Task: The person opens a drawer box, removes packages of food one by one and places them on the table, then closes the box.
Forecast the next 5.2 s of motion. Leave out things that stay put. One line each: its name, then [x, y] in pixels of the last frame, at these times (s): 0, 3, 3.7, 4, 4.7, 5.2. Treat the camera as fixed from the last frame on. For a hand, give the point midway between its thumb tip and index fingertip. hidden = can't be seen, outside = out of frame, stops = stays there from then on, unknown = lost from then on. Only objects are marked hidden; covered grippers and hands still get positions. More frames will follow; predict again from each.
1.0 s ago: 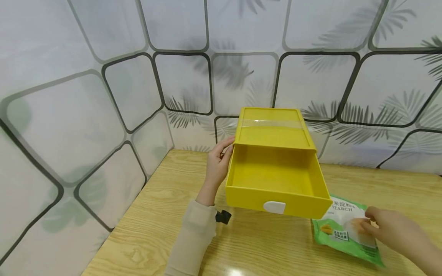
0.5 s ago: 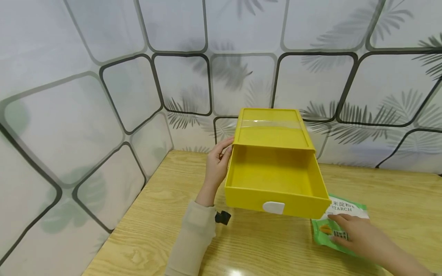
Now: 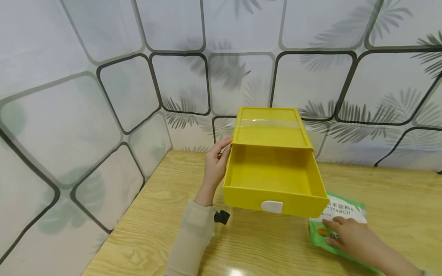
green and white corn starch bag: [340, 222] hidden hidden [326, 179] [328, 181] [335, 184]

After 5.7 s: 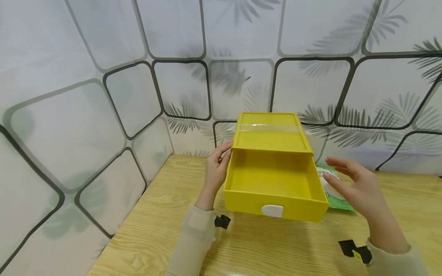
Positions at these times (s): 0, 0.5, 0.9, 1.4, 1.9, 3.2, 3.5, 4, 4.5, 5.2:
yellow drawer with white handle: [274, 186] [274, 186] [274, 186] [274, 186] [274, 186] [274, 186] [274, 184] [273, 183] [273, 181] [273, 176]
right hand: [325, 167] [328, 173] [318, 189] [294, 204] [265, 226] [258, 217] [261, 208] [262, 201] [260, 199] [261, 189]

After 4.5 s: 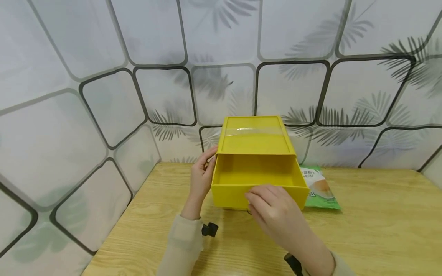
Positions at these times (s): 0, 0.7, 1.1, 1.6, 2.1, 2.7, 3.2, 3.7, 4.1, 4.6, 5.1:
yellow drawer with white handle: [258, 183] [259, 178] [258, 174] [257, 170] [256, 169] stops
right hand: [245, 202] [247, 192] [250, 186] [250, 184] [250, 184] [249, 182] [250, 181] [250, 183] [249, 183] [252, 190] [253, 191]

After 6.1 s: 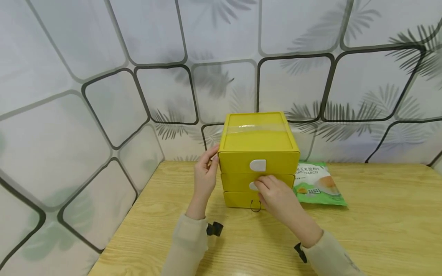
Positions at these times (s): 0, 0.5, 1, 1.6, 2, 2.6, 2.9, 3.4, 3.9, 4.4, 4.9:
right hand: [256, 188] [255, 186] [255, 186] [254, 184] [254, 184] [252, 184] [251, 184] [251, 184] [253, 187] [253, 190] [254, 198]

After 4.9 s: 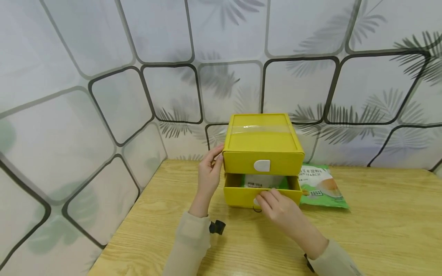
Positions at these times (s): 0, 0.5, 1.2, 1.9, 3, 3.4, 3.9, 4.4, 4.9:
yellow drawer with white handle: [262, 192] [263, 194] [263, 199] [263, 202] [263, 205] [263, 207] [263, 208] stops
right hand: [258, 198] [259, 204] [260, 211] [260, 216] [259, 223] [259, 224] [259, 227] [259, 231] [259, 233]

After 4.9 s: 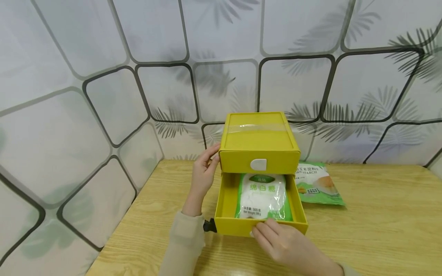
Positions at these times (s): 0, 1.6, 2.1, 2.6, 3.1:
right hand: [256, 233] [254, 241] [250, 248] [250, 252] [250, 258]

